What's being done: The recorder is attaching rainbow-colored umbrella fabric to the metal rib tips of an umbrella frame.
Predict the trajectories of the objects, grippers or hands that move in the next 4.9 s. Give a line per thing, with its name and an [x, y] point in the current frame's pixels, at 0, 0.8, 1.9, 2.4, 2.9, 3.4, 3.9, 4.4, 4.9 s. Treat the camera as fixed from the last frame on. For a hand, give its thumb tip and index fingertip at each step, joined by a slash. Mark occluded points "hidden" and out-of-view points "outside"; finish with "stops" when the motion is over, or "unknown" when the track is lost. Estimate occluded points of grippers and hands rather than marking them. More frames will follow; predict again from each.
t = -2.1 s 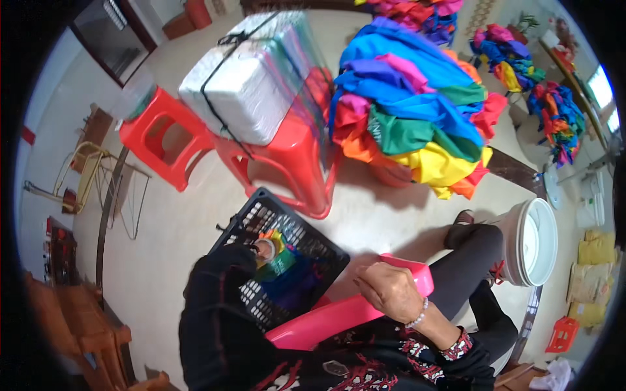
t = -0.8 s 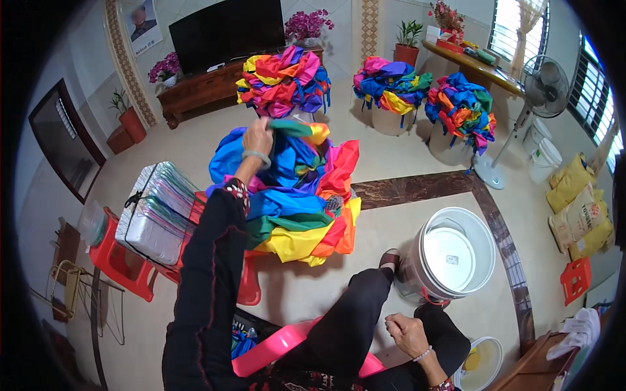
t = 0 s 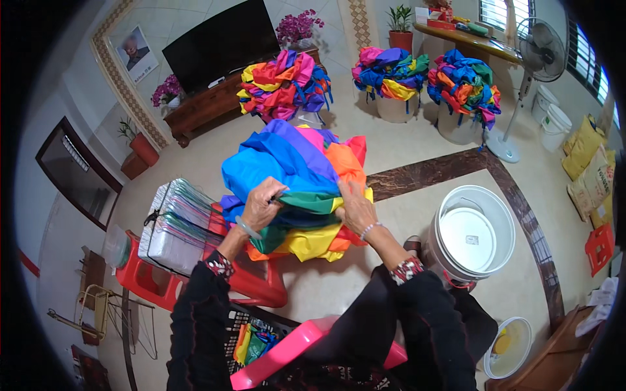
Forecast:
rainbow folding umbrella: [291, 174] [359, 229] [413, 244] [498, 197] [496, 224] [502, 225] [513, 204] [600, 139] hidden
left hand: [281, 200]/[283, 189] [397, 231]/[407, 226] [415, 270]/[433, 252] [448, 272]/[450, 269] [454, 267]/[459, 257] [439, 263]/[455, 277] [455, 267]/[455, 255] [465, 339]/[476, 317] [471, 365]/[492, 340]
right hand: [343, 198]/[344, 187] [387, 301]/[386, 289] [448, 284]/[448, 270] [482, 241]/[471, 239] [475, 246]/[460, 240] [473, 251]/[457, 240] [480, 232]/[473, 222] [563, 177]/[551, 183] unknown

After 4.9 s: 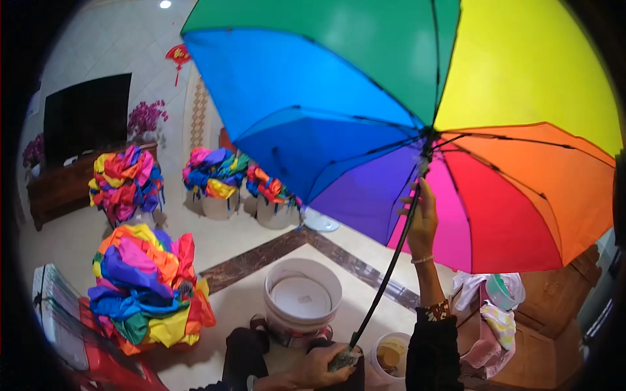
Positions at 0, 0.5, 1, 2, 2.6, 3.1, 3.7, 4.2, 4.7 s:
rainbow folding umbrella: [425, 137] [362, 194] [294, 295] [300, 301] [311, 307] [319, 320] [311, 312] [301, 315] [304, 295]
small metal thread snips: hidden hidden hidden [226, 375] [230, 381] [240, 372] [274, 353] [270, 347] [282, 337]
left hand: [353, 368]/[357, 346] outside [281, 386]/[282, 380] [224, 374]/[223, 369] [232, 381]/[234, 377] [238, 376]/[247, 368] [283, 359]/[286, 354] [266, 357]/[258, 355] [279, 340]/[273, 340]
right hand: [416, 196]/[417, 183] [404, 167]/[402, 171] [304, 258]/[304, 260] [251, 364]/[249, 361] [335, 358]/[334, 352] [406, 359]/[412, 359] [349, 384]/[349, 380] outside/[354, 388] [364, 386]/[365, 385]

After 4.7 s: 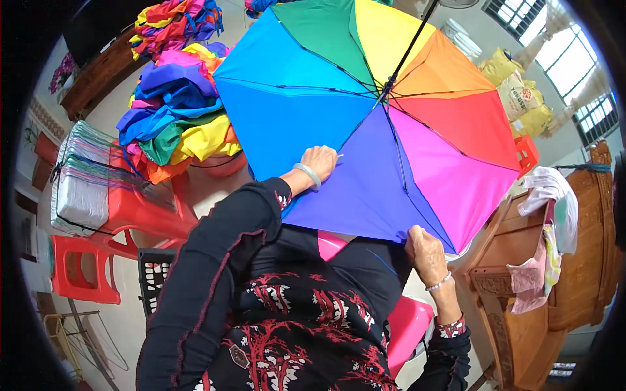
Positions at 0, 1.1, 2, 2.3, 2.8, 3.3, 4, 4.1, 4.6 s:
rainbow folding umbrella: [377, 108] [372, 116] [369, 120] [372, 124] [369, 139] [366, 146] stops
small metal thread snips: [337, 158] hidden hidden [342, 176] [321, 176] [314, 169] [314, 168] [313, 167] [306, 165]
needle with blue thread: [383, 261] hidden hidden hidden [349, 176] [339, 176] [331, 178] [331, 177] [326, 178]
left hand: [334, 162]/[327, 161] [255, 54]/[253, 61] [304, 131]/[307, 135] [340, 192]/[332, 187] [332, 184]/[327, 190] [323, 175]/[323, 183] [325, 176]/[324, 182] [322, 174]/[322, 181] [317, 170]/[317, 176]
right hand: [413, 243]/[416, 241] [367, 171]/[366, 175] [377, 168]/[375, 169] [468, 145]/[465, 141] [349, 179]/[349, 179] [338, 184]/[339, 183] [334, 179]/[333, 182] [334, 178]/[334, 181] [336, 184]/[333, 183]

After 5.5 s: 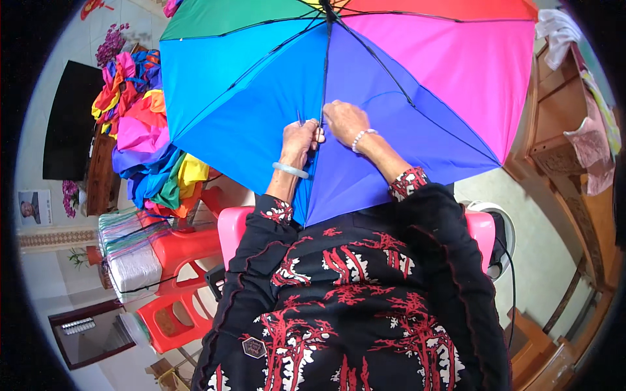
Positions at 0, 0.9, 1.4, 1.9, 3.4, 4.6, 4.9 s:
needle with blue thread: [323, 113] [336, 105] [326, 116] [326, 117] [325, 122] [328, 121] [335, 109]
right hand: [328, 115]/[331, 118] [342, 116]/[344, 112] [332, 121]/[334, 119] [334, 122]/[336, 116] [337, 132]/[339, 122] [334, 122]/[336, 129] [341, 104]/[345, 107]

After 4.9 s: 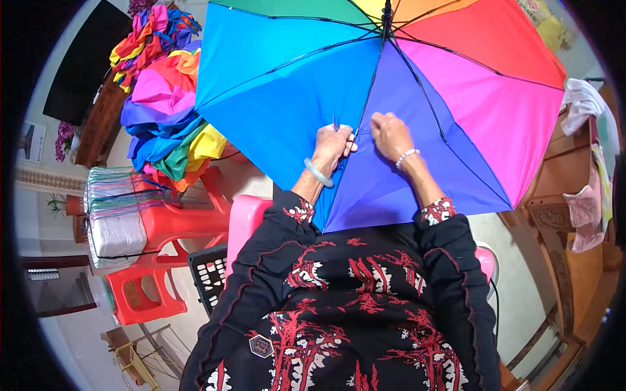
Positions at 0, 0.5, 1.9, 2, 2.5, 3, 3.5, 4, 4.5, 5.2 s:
rainbow folding umbrella: [381, 73] [382, 62] [378, 64] [384, 63] [384, 54] [380, 48] [380, 51] [382, 56] stops
small metal thread snips: [335, 123] [338, 118] [330, 87] [334, 88] [347, 94] [321, 85] [321, 85] [350, 94] [343, 97] [347, 107]
needle with blue thread: [370, 122] [424, 95] [370, 102] [404, 85] [443, 75] [368, 104] [358, 103] [405, 61] [435, 41] [410, 60]
left hand: [351, 126]/[353, 133] [359, 132]/[352, 135] [344, 95]/[340, 102] [346, 99]/[339, 107] [348, 106]/[342, 104] [342, 88]/[343, 94] [340, 87]/[339, 95] [352, 101]/[348, 103] [342, 112]/[338, 108] [332, 109]/[333, 108]
right hand: [376, 119]/[379, 123] [423, 90]/[422, 96] [364, 94]/[365, 98] [392, 81]/[393, 86] [438, 68]/[442, 73] [366, 100]/[366, 101] [354, 83]/[354, 87] [405, 54]/[399, 57] [438, 37]/[427, 36] [407, 42]/[394, 42]

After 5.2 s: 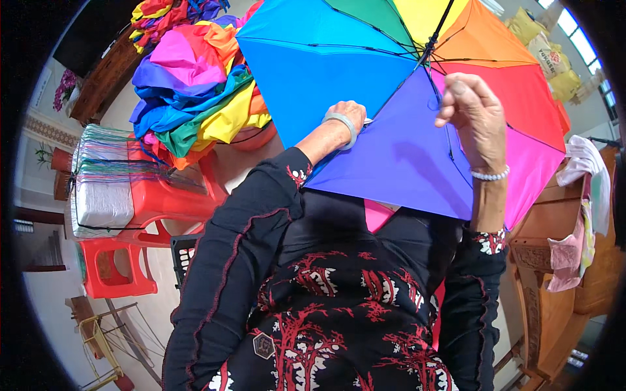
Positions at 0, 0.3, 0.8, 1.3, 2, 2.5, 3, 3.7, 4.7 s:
rainbow folding umbrella: [413, 86] [413, 84] [413, 71] [410, 65] [416, 79] [408, 92] [406, 103] stops
small metal thread snips: [368, 121] [356, 138] [325, 77] [399, 134] [377, 132] [378, 143] [363, 139] [358, 138] [352, 136]
needle with blue thread: [440, 93] [433, 234] [433, 234] [433, 234] [433, 234] [456, 118] [400, 140] [379, 149] [379, 148]
left hand: [354, 120]/[354, 119] [353, 147]/[343, 149] [318, 91]/[310, 83] [398, 147]/[386, 139] [370, 139]/[365, 138] [376, 151]/[370, 154] [373, 148]/[374, 152] [372, 146]/[372, 151] [365, 142]/[361, 146]
right hand: [460, 85]/[447, 81] [525, 117]/[518, 110] [537, 175]/[539, 166] [465, 181]/[464, 171] [452, 159]/[450, 165] [462, 115]/[455, 119] [401, 142]/[400, 143] [383, 149]/[382, 151] [388, 151]/[383, 148]

